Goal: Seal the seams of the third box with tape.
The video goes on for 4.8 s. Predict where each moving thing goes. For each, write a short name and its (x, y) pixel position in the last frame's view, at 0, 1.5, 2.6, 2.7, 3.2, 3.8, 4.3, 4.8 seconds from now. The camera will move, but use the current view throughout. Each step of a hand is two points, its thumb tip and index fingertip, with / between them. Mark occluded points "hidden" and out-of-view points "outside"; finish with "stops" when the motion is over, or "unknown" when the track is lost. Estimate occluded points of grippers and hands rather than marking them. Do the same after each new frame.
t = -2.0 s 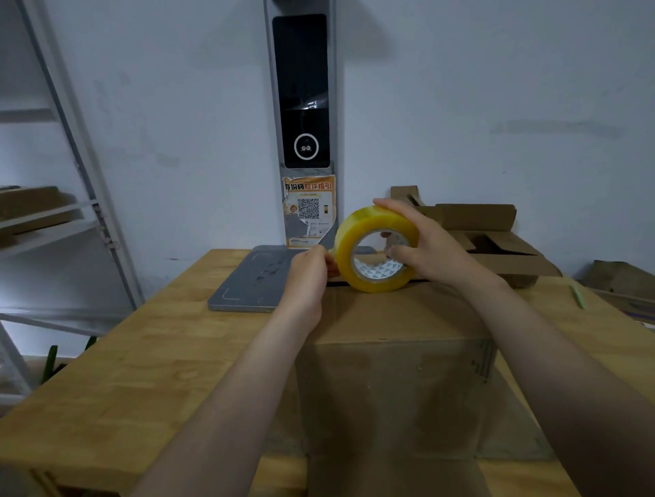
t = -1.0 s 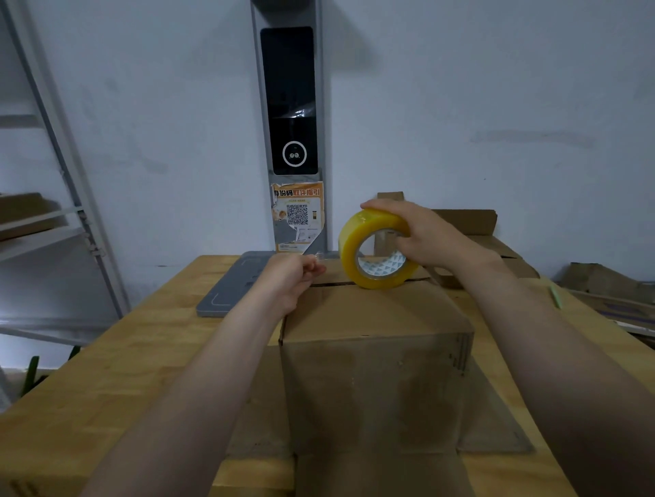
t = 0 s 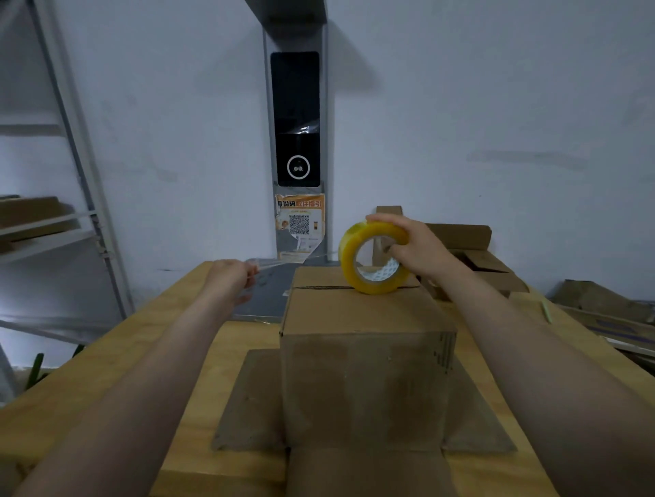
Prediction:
yellow tape roll: (376, 257) (385, 263) (378, 269) (376, 270) (372, 270) (379, 270) (379, 270) (376, 260)
left hand: (254, 266)/(257, 269) (245, 290)/(247, 294) (293, 341)/(295, 343) (292, 340)/(295, 343) (269, 307)/(270, 307) (292, 289)/(287, 287) (352, 306)/(330, 282) (369, 307)/(340, 284)
right hand: (391, 250)/(365, 220) (389, 244)/(351, 241) (368, 254)/(343, 249) (366, 254)/(340, 250) (359, 258)/(335, 252) (377, 252)/(339, 253) (372, 247)/(337, 254) (390, 256)/(376, 220)

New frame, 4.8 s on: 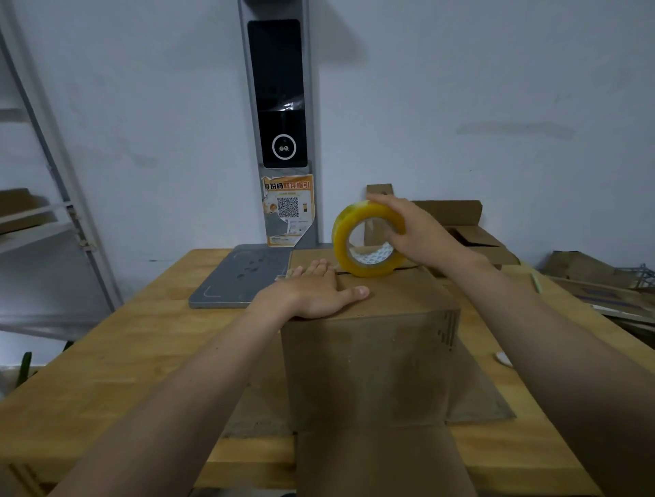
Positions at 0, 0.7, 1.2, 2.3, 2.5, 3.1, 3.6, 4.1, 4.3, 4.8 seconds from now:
yellow tape roll: (369, 239) (307, 244) (312, 244) (359, 249) (358, 248) (438, 274) (427, 310) (426, 316) (423, 320) (420, 340)
large brown cardboard box: (368, 343) (288, 355) (295, 358) (303, 357) (304, 358) (301, 354) (304, 354) (307, 356) (303, 358) (291, 368)
left hand: (364, 287)/(334, 265) (305, 280)/(272, 266) (314, 286)/(298, 262) (364, 297)/(325, 264) (360, 293)/(323, 264) (355, 296)/(314, 265) (358, 294)/(315, 264) (418, 318)/(391, 272) (408, 319)/(388, 273) (392, 331)/(353, 278)
right hand: (384, 234)/(368, 197) (317, 243)/(328, 233) (321, 240)/(327, 198) (373, 237)/(344, 205) (370, 236)/(342, 203) (431, 260)/(400, 256) (429, 296)/(392, 290) (427, 303)/(390, 287) (428, 309)/(390, 289) (431, 333)/(388, 305)

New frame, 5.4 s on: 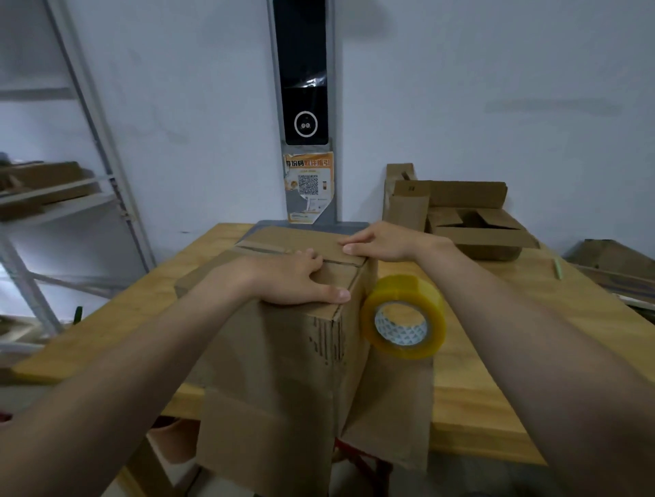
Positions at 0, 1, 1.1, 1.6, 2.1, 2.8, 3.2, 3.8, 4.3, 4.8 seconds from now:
yellow tape roll: (403, 317) (403, 317) (403, 317) (403, 317) (403, 317) (403, 317) (403, 317) (334, 323) (339, 318) (342, 319)
large brown cardboard box: (281, 328) (360, 305) (358, 302) (360, 286) (358, 271) (357, 264) stops
left hand: (348, 292)/(322, 255) (365, 284)/(362, 242) (354, 274)/(353, 237) (344, 262)/(348, 240) (337, 247)/(340, 232) (334, 239)/(341, 231) (328, 250)/(323, 238) (354, 286)/(338, 290) (352, 290)/(347, 288) (351, 291)/(346, 287)
right hand: (342, 252)/(337, 247) (409, 280)/(421, 251) (403, 275)/(419, 248) (394, 264)/(394, 246) (362, 238)/(385, 254) (344, 240)/(342, 232) (346, 255)/(346, 231) (345, 254)/(348, 228) (347, 260)/(354, 225) (349, 275)/(352, 226)

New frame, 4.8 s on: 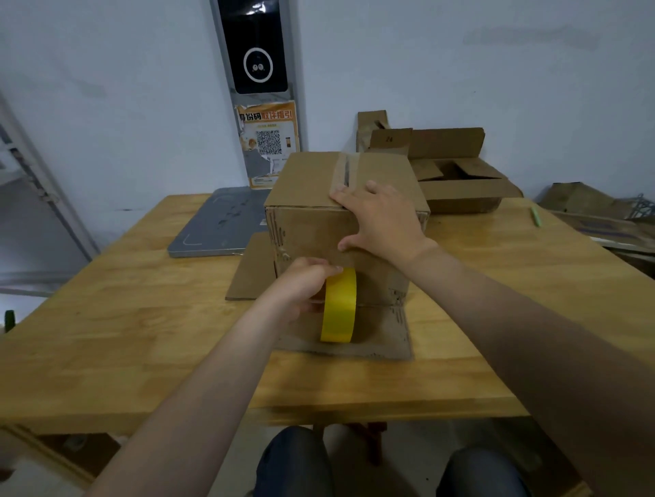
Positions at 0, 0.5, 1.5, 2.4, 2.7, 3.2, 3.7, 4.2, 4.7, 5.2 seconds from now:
yellow tape roll: (339, 304) (337, 308) (351, 310) (342, 310) (342, 310) (337, 309) (337, 311) (349, 318) (352, 318) (292, 299)
small white box cutter: (519, 298) (519, 298) (481, 303) (421, 282) (381, 244) (343, 244) (392, 253) (449, 300) (458, 323) (466, 346)
left hand: (341, 267)/(332, 262) (342, 275)/(324, 261) (358, 286)/(314, 238) (346, 274)/(331, 267) (347, 269)/(334, 263) (340, 269)/(344, 266) (341, 270)/(343, 266) (351, 272)/(351, 270) (357, 271)/(355, 269) (308, 255)/(302, 251)
right hand: (337, 248)/(335, 189) (347, 249)/(344, 190) (489, 311)/(478, 301) (420, 279)/(430, 273) (383, 250)/(379, 236) (339, 245)/(330, 237) (387, 255)/(380, 248) (465, 298)/(443, 294) (460, 337)/(449, 306) (354, 206)/(355, 173)

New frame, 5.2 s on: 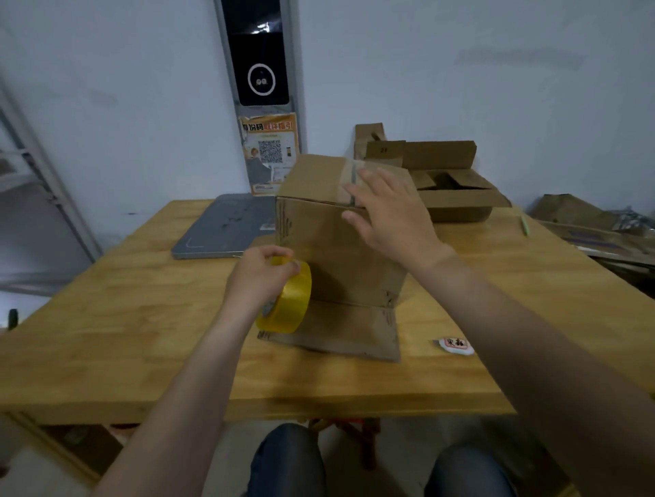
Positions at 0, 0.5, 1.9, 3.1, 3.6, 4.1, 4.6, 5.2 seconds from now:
yellow tape roll: (286, 295) (284, 297) (390, 249) (472, 227) (464, 231) (452, 232) (432, 238) (416, 235)
large brown cardboard box: (343, 234) (336, 237) (340, 232) (340, 232) (340, 232) (340, 232) (340, 232) (318, 234)
left hand: (302, 257)/(297, 253) (300, 265)/(296, 253) (349, 219)/(353, 222) (287, 161)/(281, 164) (283, 169)/(279, 173) (275, 178)/(275, 181) (253, 190)/(255, 191) (241, 189)/(251, 189)
right hand: (344, 211)/(346, 182) (334, 263)/(330, 200) (385, 256)/(372, 222) (455, 238)/(433, 217) (441, 237)/(420, 208) (429, 235)/(408, 205) (409, 237)/(388, 205) (392, 235)/(372, 202)

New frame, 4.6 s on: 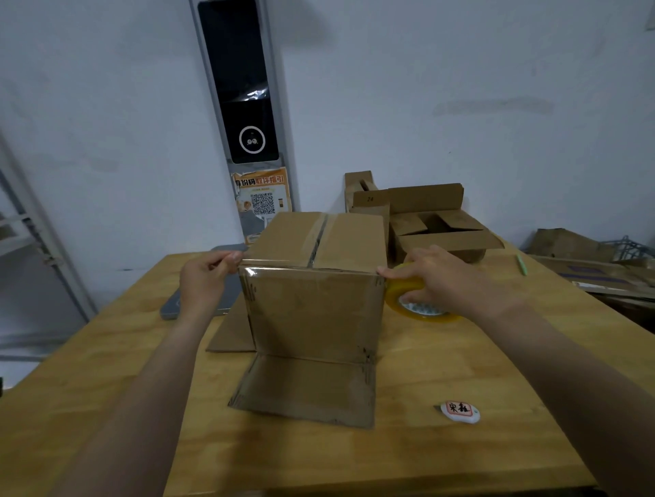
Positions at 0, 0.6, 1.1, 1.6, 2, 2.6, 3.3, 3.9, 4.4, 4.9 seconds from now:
yellow tape roll: (423, 294) (407, 292) (409, 296) (408, 294) (401, 292) (396, 296) (380, 295) (381, 297) (385, 304) (385, 297)
large brown cardboard box: (315, 294) (306, 293) (306, 287) (301, 291) (294, 296) (288, 295) (285, 298) stops
left hand: (238, 253)/(241, 253) (226, 252)/(238, 250) (219, 239)/(231, 245) (216, 256)/(220, 257) (193, 262)/(196, 254) (353, 294)/(345, 264) (235, 260)/(219, 265) (304, 272)/(280, 240) (334, 290)/(338, 262) (348, 294)/(347, 267)
right hand: (399, 294)/(375, 262) (381, 293)/(358, 259) (385, 297)/(364, 262) (386, 298)/(367, 266) (379, 297)/(356, 267) (372, 301)/(353, 268) (356, 296)/(333, 267) (356, 297)/(335, 266) (377, 303)/(368, 272) (368, 296)/(353, 254)

